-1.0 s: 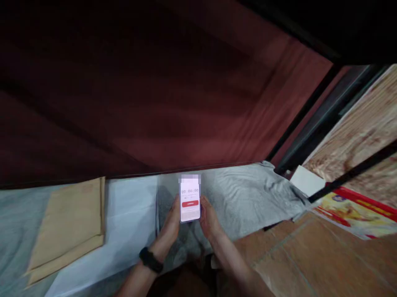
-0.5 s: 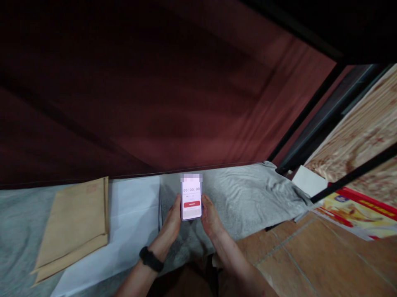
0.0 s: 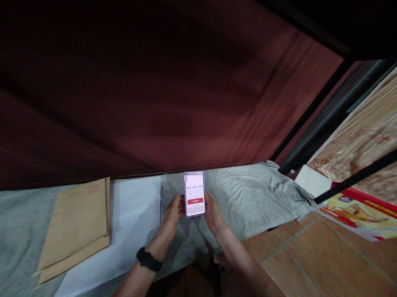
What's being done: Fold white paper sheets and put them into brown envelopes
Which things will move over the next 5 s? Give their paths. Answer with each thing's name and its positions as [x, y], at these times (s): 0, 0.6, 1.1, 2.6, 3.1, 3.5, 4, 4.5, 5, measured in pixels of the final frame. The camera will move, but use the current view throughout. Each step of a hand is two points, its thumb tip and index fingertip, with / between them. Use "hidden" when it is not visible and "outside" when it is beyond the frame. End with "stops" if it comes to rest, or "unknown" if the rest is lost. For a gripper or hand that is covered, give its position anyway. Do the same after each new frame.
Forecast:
smartphone in lilac case: [195, 194] [220, 185] [233, 186] [251, 192] stops
left hand: [181, 194]/[186, 197] [182, 197]/[181, 196] [176, 211]/[176, 202] [163, 213]/[160, 203] [162, 215]/[155, 204] [142, 216]/[138, 204] [119, 221]/[117, 221] [113, 219]/[113, 228] [112, 217]/[111, 224]
right hand: [203, 194]/[200, 196] [226, 186]/[224, 187] [240, 185]/[238, 188] [256, 186]/[254, 192] [255, 191]/[253, 189] unknown

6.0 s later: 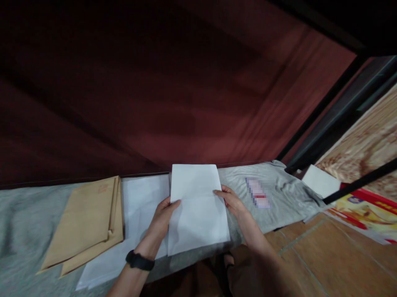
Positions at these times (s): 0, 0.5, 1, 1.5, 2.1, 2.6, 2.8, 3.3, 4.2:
white paper sheet: [197, 205] [210, 199] [208, 211] [208, 213] [205, 199] [203, 195] stops
left hand: [183, 202]/[182, 198] [178, 195]/[183, 193] [177, 229]/[198, 214] [180, 241]/[200, 232] [186, 207]/[181, 217] [183, 199]/[181, 205] [184, 197]/[182, 203] [184, 196]/[180, 199] [185, 199]/[181, 205]
right hand: [214, 193]/[211, 189] [229, 185]/[228, 184] [225, 205]/[220, 204] [228, 229]/[222, 225] [223, 202]/[224, 208] [220, 196]/[222, 200] [219, 195]/[222, 198] [219, 192]/[222, 193] [222, 193]/[224, 197]

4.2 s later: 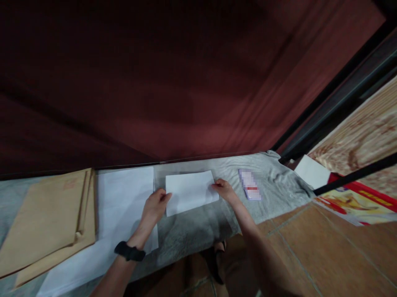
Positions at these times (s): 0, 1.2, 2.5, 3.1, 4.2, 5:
left hand: [171, 194]/[166, 201] [170, 198]/[169, 199] [171, 197]/[167, 192] [190, 204]/[192, 190] [180, 205]/[175, 190] [167, 209]/[168, 195]
right hand: [213, 186]/[214, 190] [217, 192]/[217, 185] [197, 194]/[204, 183] [194, 192]/[197, 181] [206, 191]/[211, 180] [186, 201]/[187, 188]

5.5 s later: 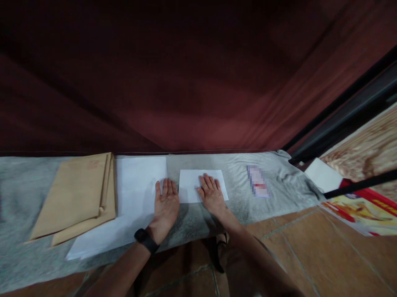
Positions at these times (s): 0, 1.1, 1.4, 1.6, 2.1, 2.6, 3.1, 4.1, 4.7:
left hand: [171, 196]/[174, 183] [191, 194]/[188, 181] [184, 187]/[182, 177] [184, 186]/[181, 176] [185, 176]/[184, 170] [193, 187]/[188, 177] [184, 187]/[178, 170] [193, 193]/[188, 179] [200, 199]/[203, 186]
right hand: [199, 190]/[200, 178] [209, 186]/[211, 175] [211, 190]/[214, 178] [198, 204]/[199, 187] [205, 188]/[201, 177] [216, 182]/[212, 178] [199, 191]/[199, 180] [213, 185]/[214, 175] [200, 188]/[198, 178]

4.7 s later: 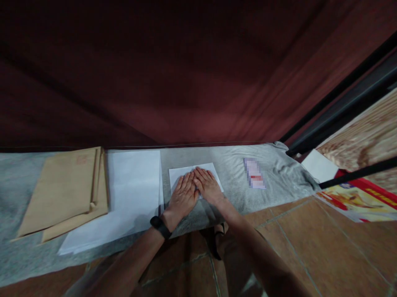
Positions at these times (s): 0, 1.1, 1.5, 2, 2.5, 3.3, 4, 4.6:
left hand: [195, 192]/[198, 179] [190, 194]/[187, 179] [196, 190]/[199, 176] [189, 186]/[187, 172] [186, 187]/[180, 173] [187, 183]/[183, 169] [189, 195]/[200, 182] [182, 201]/[193, 193]
right hand: [195, 181]/[193, 172] [216, 176]/[218, 166] [198, 180]/[195, 171] [207, 177]/[208, 167] [218, 176]/[219, 170] unknown

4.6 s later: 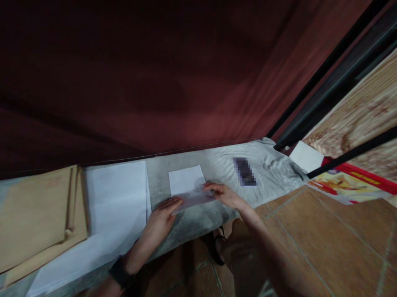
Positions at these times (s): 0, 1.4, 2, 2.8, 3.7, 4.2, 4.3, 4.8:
left hand: [173, 212]/[185, 202] [173, 186]/[172, 189] [172, 182]/[171, 186] [171, 185]/[172, 187] [171, 185]/[171, 187] [171, 184]/[171, 186] [171, 184]/[171, 186] [183, 187]/[183, 178]
right hand: [210, 197]/[204, 192] [203, 182]/[204, 183] [202, 180]/[205, 180] [202, 178]/[207, 179] [203, 177]/[206, 175] [185, 186]/[185, 176] stops

